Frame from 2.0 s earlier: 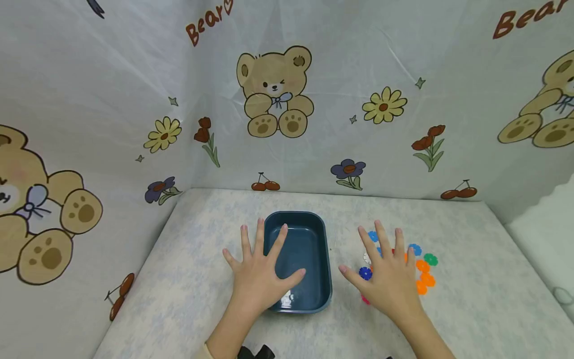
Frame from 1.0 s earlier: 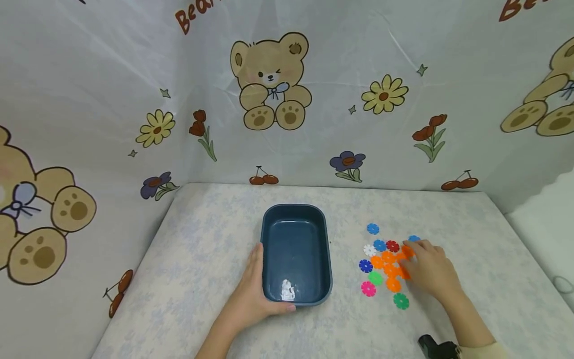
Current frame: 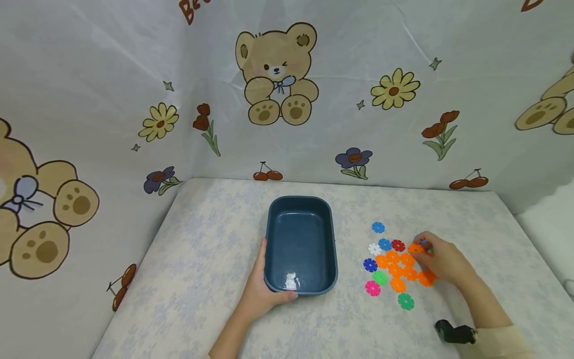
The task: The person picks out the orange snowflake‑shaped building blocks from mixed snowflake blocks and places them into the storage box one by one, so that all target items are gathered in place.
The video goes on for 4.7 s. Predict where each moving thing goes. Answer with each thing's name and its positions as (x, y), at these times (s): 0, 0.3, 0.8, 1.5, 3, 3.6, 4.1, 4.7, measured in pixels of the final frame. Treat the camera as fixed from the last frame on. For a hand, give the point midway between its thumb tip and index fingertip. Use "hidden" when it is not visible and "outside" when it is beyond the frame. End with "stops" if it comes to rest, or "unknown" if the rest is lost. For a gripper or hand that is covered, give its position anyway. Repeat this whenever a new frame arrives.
orange snowflake block: (416, 249) (398, 234) (316, 214) (290, 222) stops
orange snowflake block: (430, 259) (430, 259) (430, 259) (430, 259) hidden (428, 257) (430, 259) (377, 234)
right hand: (419, 252) (401, 233) (321, 211) (290, 219) (416, 245) (428, 258) (432, 262) (381, 232)

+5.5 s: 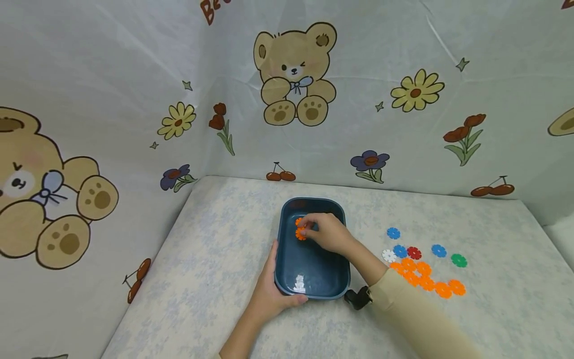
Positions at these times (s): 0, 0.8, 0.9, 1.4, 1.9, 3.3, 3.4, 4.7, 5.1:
orange snowflake block: (423, 269) (423, 269) (423, 269) (423, 269) (423, 269) (422, 267) (422, 267) (298, 246) (299, 248)
right hand: (303, 232) (299, 234) (299, 234) (300, 232) (301, 234) (428, 273) (427, 272) (303, 246) (300, 249)

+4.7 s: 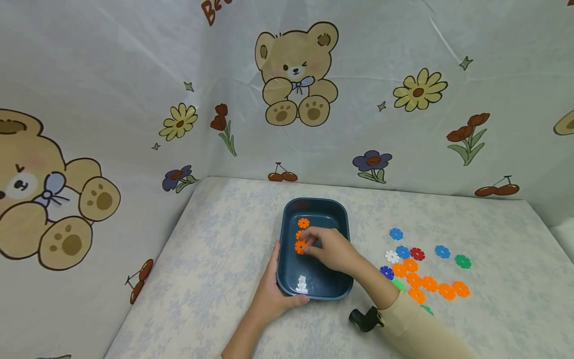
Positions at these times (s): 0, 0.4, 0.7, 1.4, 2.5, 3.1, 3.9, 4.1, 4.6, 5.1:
orange snowflake block: (411, 265) (411, 265) (411, 265) (411, 265) (411, 265) (416, 264) (391, 249) (361, 244) (303, 260) (299, 264)
right hand: (305, 247) (302, 250) (303, 251) (315, 246) (409, 273) (417, 269) (394, 249) (366, 246) (307, 260) (301, 266)

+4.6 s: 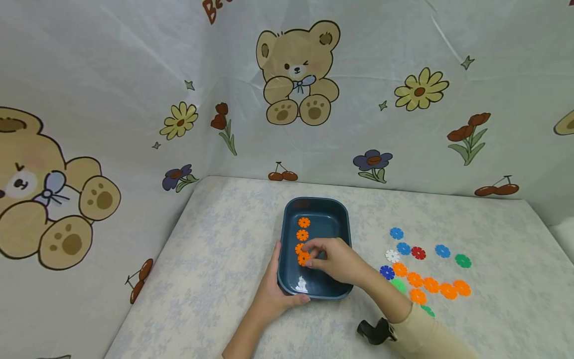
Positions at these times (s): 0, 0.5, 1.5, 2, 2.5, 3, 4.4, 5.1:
orange snowflake block: (462, 288) (462, 288) (462, 288) (462, 288) (463, 288) (463, 288) (331, 246) (303, 279)
right hand: (308, 260) (302, 265) (303, 267) (335, 251) (432, 274) (465, 292) (336, 249) (306, 281)

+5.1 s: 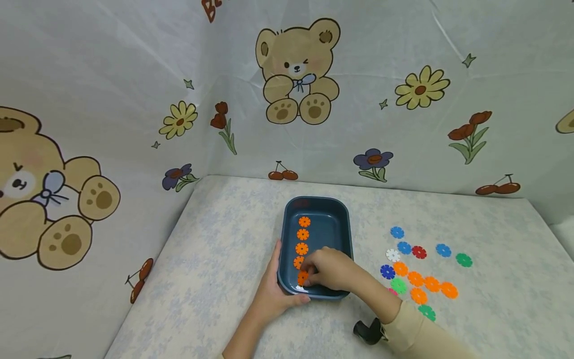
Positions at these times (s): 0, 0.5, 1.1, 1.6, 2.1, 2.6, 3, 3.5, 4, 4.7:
orange snowflake block: (401, 268) (401, 268) (401, 268) (401, 268) (401, 267) (398, 250) (358, 221) (322, 217) (321, 223) (321, 224)
right hand: (307, 280) (304, 284) (357, 254) (402, 273) (404, 273) (402, 251) (362, 219) (325, 213) (320, 220) (326, 212)

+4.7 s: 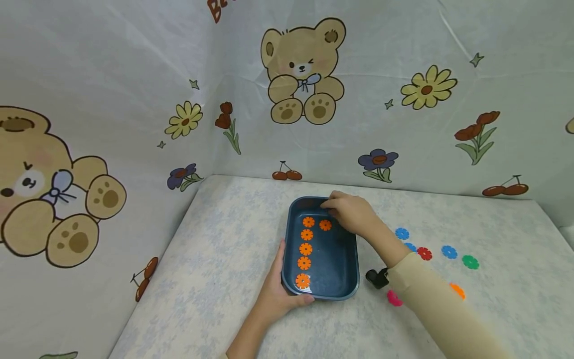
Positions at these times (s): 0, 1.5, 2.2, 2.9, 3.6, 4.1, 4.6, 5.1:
orange snowflake block: (458, 291) (460, 290) (413, 250) (326, 234) (324, 240) stops
right hand: (330, 212) (458, 295) (417, 250) (327, 233) (329, 237) (328, 237) (395, 247) (431, 287)

